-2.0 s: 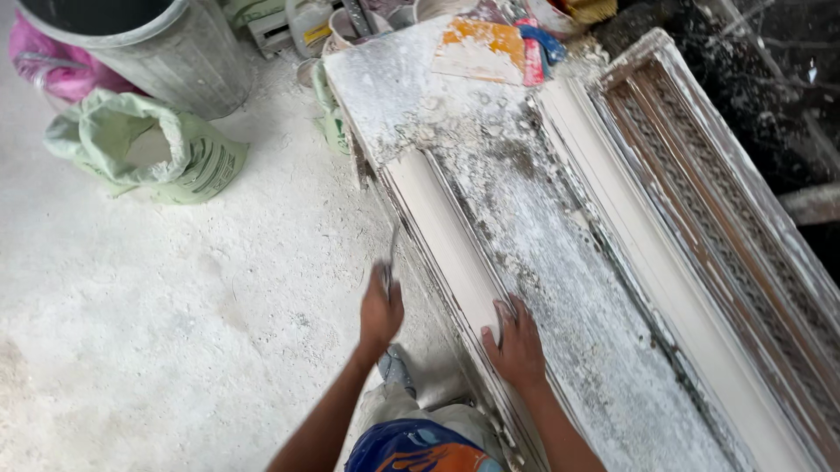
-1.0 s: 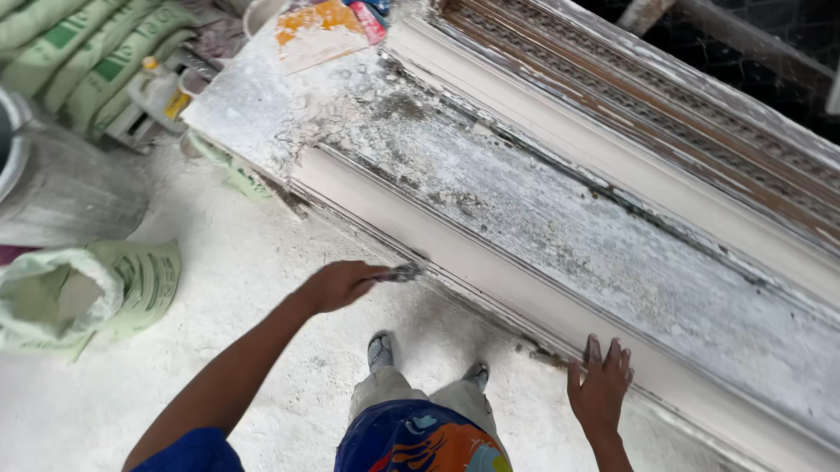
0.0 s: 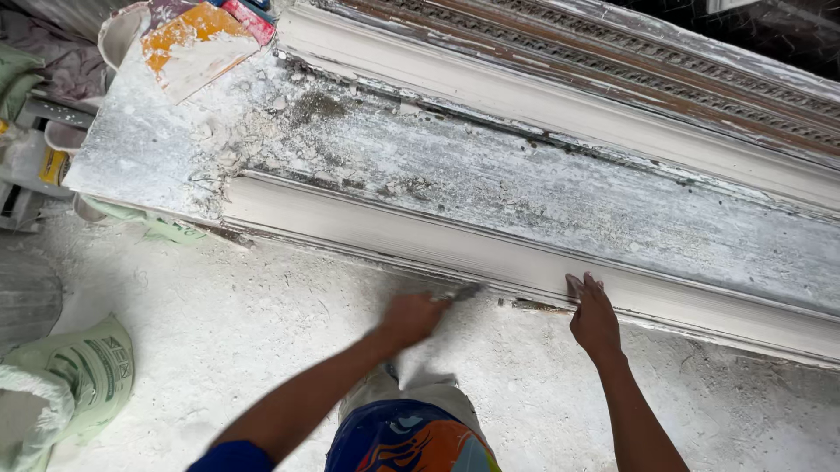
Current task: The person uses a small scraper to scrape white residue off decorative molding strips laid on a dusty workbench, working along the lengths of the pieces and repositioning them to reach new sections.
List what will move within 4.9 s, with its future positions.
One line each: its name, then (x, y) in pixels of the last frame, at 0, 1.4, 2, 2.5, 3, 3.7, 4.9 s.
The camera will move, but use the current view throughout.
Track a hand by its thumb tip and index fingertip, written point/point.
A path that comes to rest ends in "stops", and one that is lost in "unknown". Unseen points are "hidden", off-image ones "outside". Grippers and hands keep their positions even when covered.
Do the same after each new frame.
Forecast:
small metal scraper: (454, 296) (579, 321) (655, 348) (656, 343) (656, 339) (723, 361) (781, 373)
left hand: (441, 310)/(449, 300) (566, 337)/(568, 328) (643, 366)/(646, 358) (643, 357)/(643, 350) (636, 362)/(645, 345) (714, 375)/(716, 365) (777, 388)/(771, 378)
right hand: (583, 308)/(571, 277) (670, 314)/(671, 291) (705, 338)/(681, 305) (756, 363)/(754, 334) (766, 364)/(763, 344) (787, 375)/(772, 349) outside

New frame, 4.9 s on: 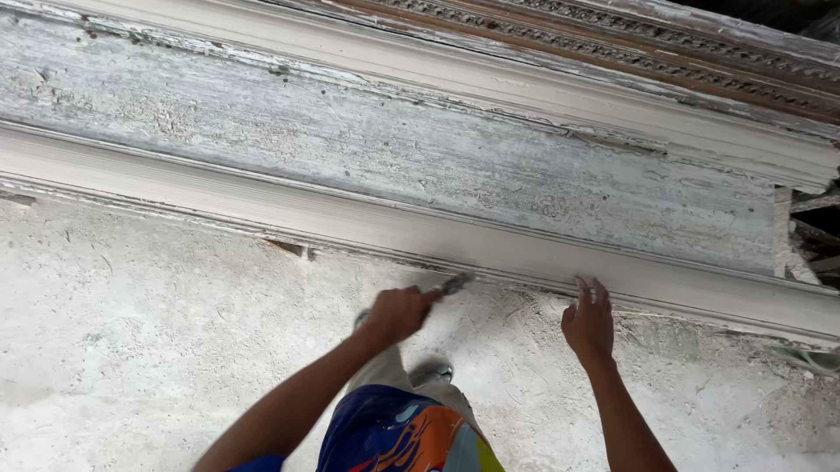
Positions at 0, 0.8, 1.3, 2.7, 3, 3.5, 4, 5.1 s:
small metal scraper: (445, 288) (475, 298) (560, 310) (613, 328) (690, 341) (691, 337) (713, 343) (789, 363)
left hand: (432, 304)/(439, 295) (458, 315)/(465, 308) (545, 326)/(550, 316) (596, 346)/(599, 338) (677, 358)/(682, 346) (670, 354)/(681, 341) (697, 358)/(705, 348) (773, 379)/(780, 371)
right hand: (571, 308)/(580, 277) (589, 326)/(586, 303) (663, 340)/(669, 315) (739, 367)/(747, 345) (708, 371)/(706, 354) (749, 350)/(717, 339) (774, 360)/(744, 349) (783, 360)/(759, 351)

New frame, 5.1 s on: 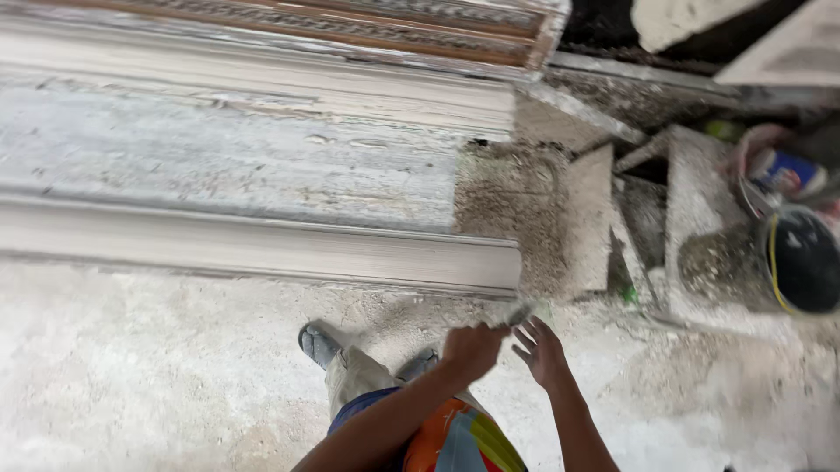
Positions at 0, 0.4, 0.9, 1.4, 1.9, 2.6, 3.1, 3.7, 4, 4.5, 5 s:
small metal scraper: (511, 320) (349, 324) (180, 392) outside outside outside outside outside outside outside outside
left hand: (492, 340)/(505, 330) (345, 358)/(334, 327) (195, 408)/(179, 402) outside outside outside outside outside outside outside outside
right hand: (537, 318)/(531, 312) (446, 342)/(446, 346) (290, 343)/(295, 341) (44, 401)/(68, 396) outside outside outside outside outside outside outside

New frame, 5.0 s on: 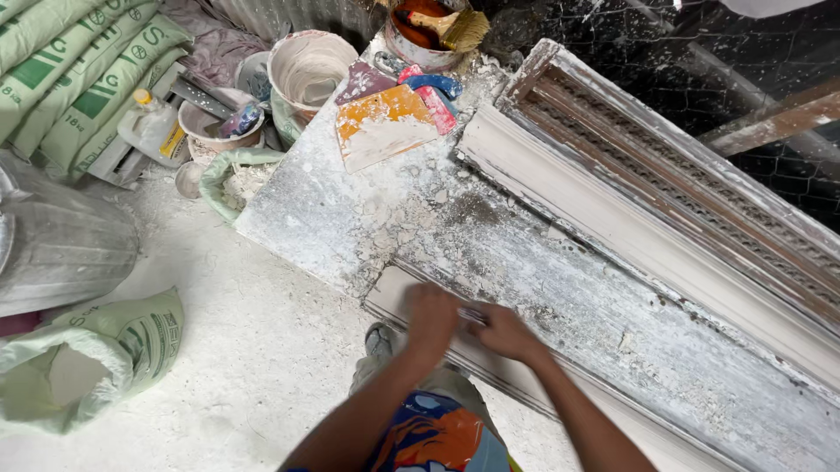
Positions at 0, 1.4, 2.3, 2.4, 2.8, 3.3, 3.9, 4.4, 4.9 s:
small metal scraper: (469, 313) (412, 285) (534, 351) (532, 353) (421, 302) (453, 319) (609, 417) (582, 380) (470, 308)
left hand: (444, 307)/(442, 305) (403, 310)/(414, 298) (517, 356)/(531, 341) (514, 355)/(527, 345) (392, 296)/(412, 295) (415, 303)/(446, 310) (573, 410)/(572, 407) (571, 381)/(559, 372) (469, 315)/(461, 298)
right hand: (468, 327)/(457, 300) (423, 294)/(402, 295) (587, 419)/(647, 440) (585, 420)/(646, 446) (576, 420)/(636, 451) (571, 430)/(632, 453) (565, 429)/(635, 463) (547, 414)/(614, 446) outside

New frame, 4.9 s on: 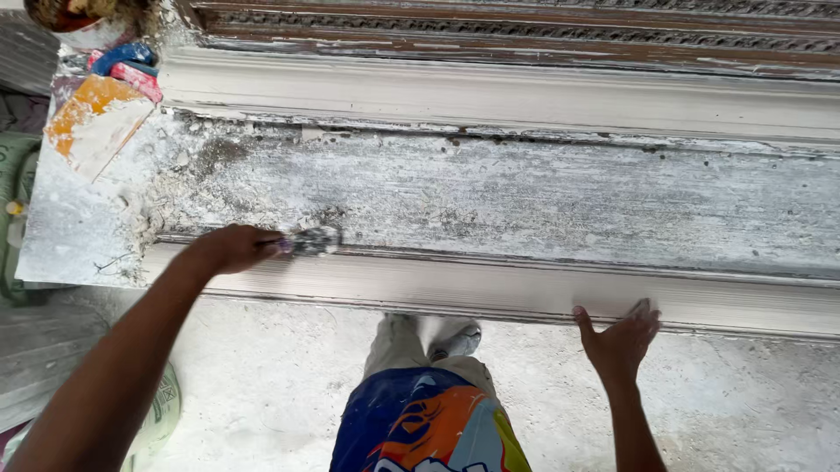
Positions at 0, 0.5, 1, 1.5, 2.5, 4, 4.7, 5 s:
small metal scraper: (301, 243) (462, 252) (531, 261) (457, 274) (678, 268) (609, 278) (682, 277) (624, 263)
left hand: (291, 249)/(294, 238) (446, 259)/(449, 248) (511, 267)/(511, 258) (425, 281)/(442, 275) (646, 272)/(639, 269) (572, 283)/(596, 271) (668, 277)/(661, 272) (609, 267)/(595, 255)
right hand: (573, 309)/(643, 298) (572, 308)/(649, 297) (575, 311)/(649, 300) (570, 308)/(645, 299) (575, 320)/(616, 302) (711, 319)/(791, 314) (715, 324)/(790, 318) (693, 318)/(765, 316)

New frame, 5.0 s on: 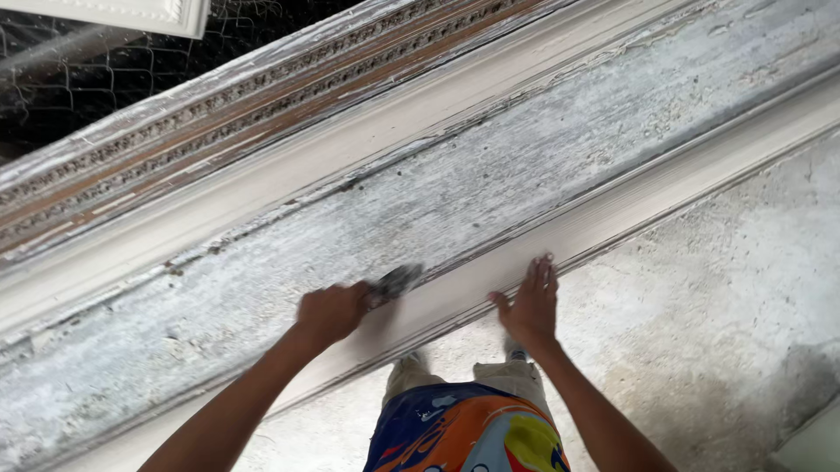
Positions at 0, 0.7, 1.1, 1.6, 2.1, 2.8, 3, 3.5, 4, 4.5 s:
small metal scraper: (390, 285) (363, 288) (550, 197) (489, 256) (509, 225) (638, 157) (530, 208) (654, 152) (591, 208) (588, 205)
left hand: (372, 298)/(366, 290) (361, 295)/(358, 285) (530, 211)/(521, 207) (468, 273)/(477, 257) (486, 245)/(490, 234) (620, 173)/(613, 173) (531, 214)/(514, 207) (639, 167)/(629, 163) (588, 222)/(578, 222) (564, 222)/(571, 205)
right hand: (486, 290)/(537, 257) (591, 227)/(638, 181) (595, 232)/(641, 184) (598, 236)/(645, 189) (603, 234)/(661, 188) (670, 204)/(689, 168) (693, 177)/(740, 138) (701, 178)/(751, 136) (700, 183)/(762, 143) (708, 181)/(766, 144)

